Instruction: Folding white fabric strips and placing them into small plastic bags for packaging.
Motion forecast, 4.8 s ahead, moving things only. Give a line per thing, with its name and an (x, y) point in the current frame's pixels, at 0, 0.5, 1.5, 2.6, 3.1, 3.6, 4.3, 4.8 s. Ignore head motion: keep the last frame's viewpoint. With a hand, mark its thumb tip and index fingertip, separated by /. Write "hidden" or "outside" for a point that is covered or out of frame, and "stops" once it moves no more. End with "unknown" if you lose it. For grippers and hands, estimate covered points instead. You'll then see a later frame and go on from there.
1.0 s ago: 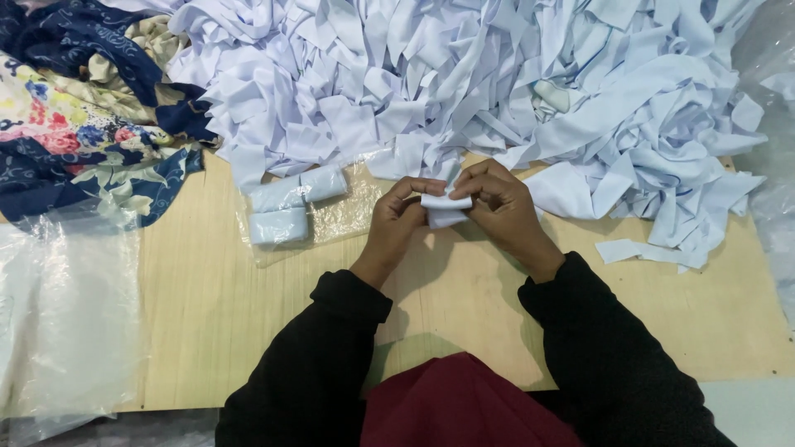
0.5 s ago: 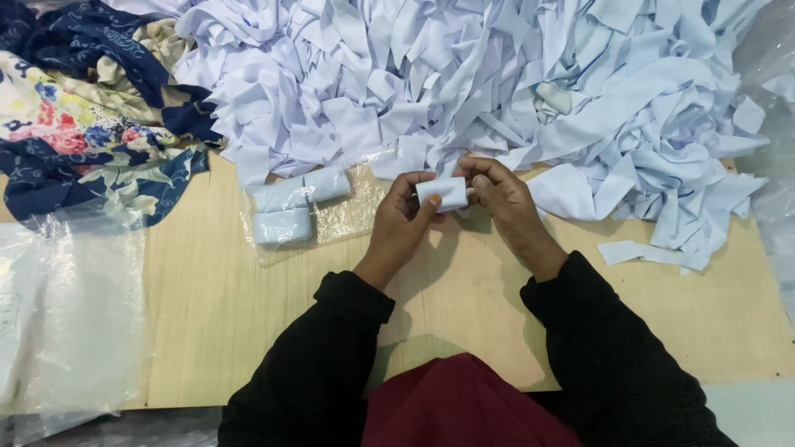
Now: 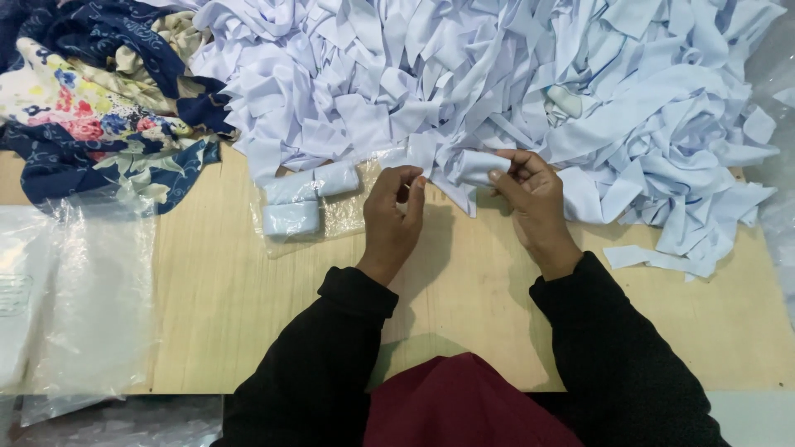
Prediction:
folded white fabric strip: (483, 168) (462, 189) (428, 204) (363, 233) (356, 228) (362, 226) (458, 225) (454, 236)
small clear plastic bag of folded fabric: (323, 200) (328, 200) (354, 211) (347, 218) (350, 219) (353, 219) (436, 236) (434, 245)
left hand: (419, 181)/(419, 173) (412, 197)/(407, 201) (442, 218)/(437, 220) (408, 269)/(396, 224) (402, 265)/(395, 220) (395, 245)/(393, 226) (394, 184)/(405, 185) (400, 187)/(406, 177)
right hand: (486, 174)/(493, 154) (471, 190)/(476, 168) (435, 216)/(445, 202) (417, 244)/(405, 239) (434, 214)/(413, 199) (431, 215)/(422, 208) (478, 193)/(453, 164) (460, 188)/(459, 171)

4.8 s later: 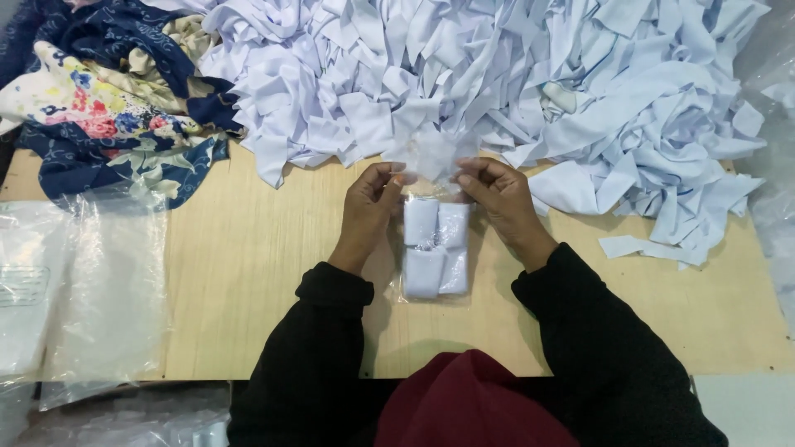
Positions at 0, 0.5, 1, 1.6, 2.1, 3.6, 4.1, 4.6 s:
small clear plastic bag of folded fabric: (435, 232) (432, 241) (428, 239) (428, 223) (424, 205) (431, 239) (443, 195) (414, 243)
left hand: (402, 178)/(408, 168) (393, 184)/(404, 191) (376, 186)/(393, 173) (365, 168)/(373, 158) (382, 170)/(387, 173) (395, 184)/(403, 187) (411, 200)/(402, 178) (370, 274)/(363, 242)
right hand: (459, 178)/(458, 162) (474, 183)/(454, 183) (421, 229)/(423, 193) (447, 224)/(427, 186) (456, 190)/(435, 171) (448, 191)/(445, 186) (482, 156)/(482, 158) (448, 203)/(450, 203)

